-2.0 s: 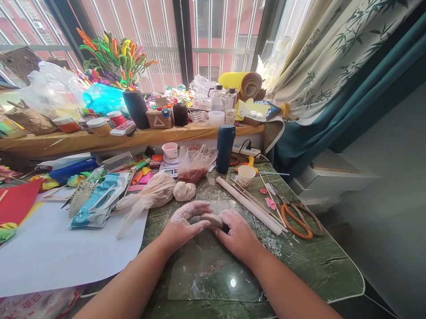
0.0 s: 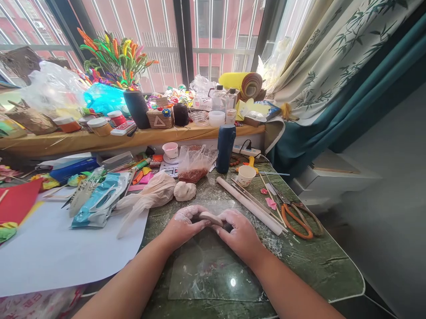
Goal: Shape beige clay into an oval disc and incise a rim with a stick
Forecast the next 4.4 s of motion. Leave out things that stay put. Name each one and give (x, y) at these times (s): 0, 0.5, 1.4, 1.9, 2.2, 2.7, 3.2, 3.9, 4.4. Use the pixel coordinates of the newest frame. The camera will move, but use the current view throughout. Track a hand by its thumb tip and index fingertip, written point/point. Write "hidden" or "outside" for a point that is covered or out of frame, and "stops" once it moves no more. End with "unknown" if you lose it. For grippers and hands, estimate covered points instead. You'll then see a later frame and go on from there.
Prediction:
left hand: (208, 223)/(210, 218) (208, 225)/(210, 222) (208, 225)/(211, 216) (209, 223)/(210, 214) (209, 225)/(211, 215) (209, 217)/(212, 215) (217, 222)/(214, 210) (211, 221)/(210, 207) (226, 234)/(223, 204)
right hand: (215, 226)/(216, 226) (215, 227)/(217, 228) (215, 226)/(219, 229) (215, 227)/(215, 228) (212, 228)/(217, 232) (214, 225)/(215, 232) (223, 211)/(221, 221) (222, 218)/(227, 236) (236, 199)/(231, 213)

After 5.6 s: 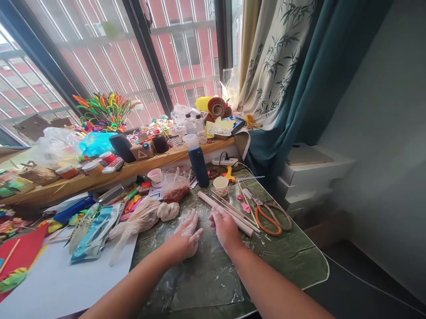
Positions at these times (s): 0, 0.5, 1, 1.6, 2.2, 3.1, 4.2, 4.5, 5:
left hand: (200, 232)/(199, 212) (194, 226)/(191, 202) (203, 227)/(202, 208) (200, 229)/(200, 205) (208, 232)/(208, 208) (205, 216)/(206, 215) (203, 209)/(204, 211) (203, 206)/(205, 207) (200, 223)/(202, 221)

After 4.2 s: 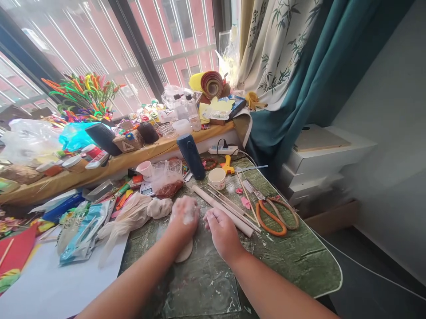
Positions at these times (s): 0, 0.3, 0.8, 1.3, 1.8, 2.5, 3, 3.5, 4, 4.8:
beige clay disc: (184, 249) (181, 246) (181, 246) (181, 246) (180, 246) (180, 243) (176, 249) (174, 245) (177, 245) (186, 244)
left hand: (196, 206)/(197, 208) (196, 203)/(198, 204) (192, 223)/(194, 220) (175, 269)/(174, 224) (177, 266)/(177, 227) (178, 268)/(177, 223) (177, 274)/(168, 219) (175, 271)/(172, 224) (176, 265)/(176, 227) (187, 252)/(192, 229)
right hand: (208, 212)/(205, 221) (207, 211)/(204, 222) (207, 212)/(204, 221) (202, 218)/(200, 223) (183, 270)/(184, 224) (188, 263)/(184, 226) (172, 275)/(165, 244) (173, 251)/(171, 225) (183, 236)/(176, 223) (248, 218)/(245, 217)

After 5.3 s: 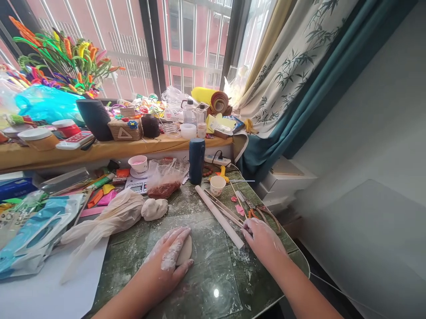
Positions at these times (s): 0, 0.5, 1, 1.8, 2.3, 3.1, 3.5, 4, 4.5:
left hand: (187, 258)/(191, 232) (186, 261)/(189, 231) (188, 263)/(192, 234) (191, 257)/(193, 229) (193, 253)/(187, 221) (190, 257)/(191, 218) (192, 250)/(192, 223) (192, 247)/(193, 223) (191, 246)/(187, 222)
right hand: (245, 229)/(245, 233) (240, 226)/(239, 230) (227, 232)/(223, 230) (201, 260)/(203, 236) stops

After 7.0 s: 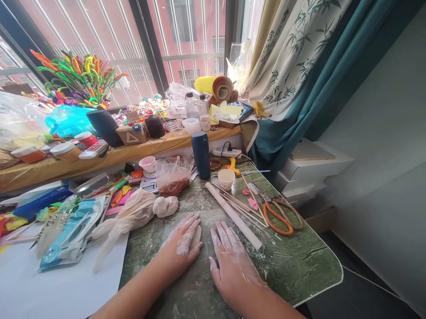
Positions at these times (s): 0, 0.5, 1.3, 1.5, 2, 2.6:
pale rolling pin: (233, 214) (233, 214) (233, 214) (233, 214) (233, 214) (219, 212)
left hand: (197, 242)/(201, 220) (190, 250)/(186, 220) (189, 250)/(188, 221) (188, 251)/(188, 221) (189, 247)/(188, 221) (190, 247)/(186, 221)
right hand: (209, 259)/(212, 230) (209, 259)/(211, 232) (245, 209)/(244, 212) (253, 221)/(251, 225) (252, 212)/(251, 215) (231, 234)/(229, 224)

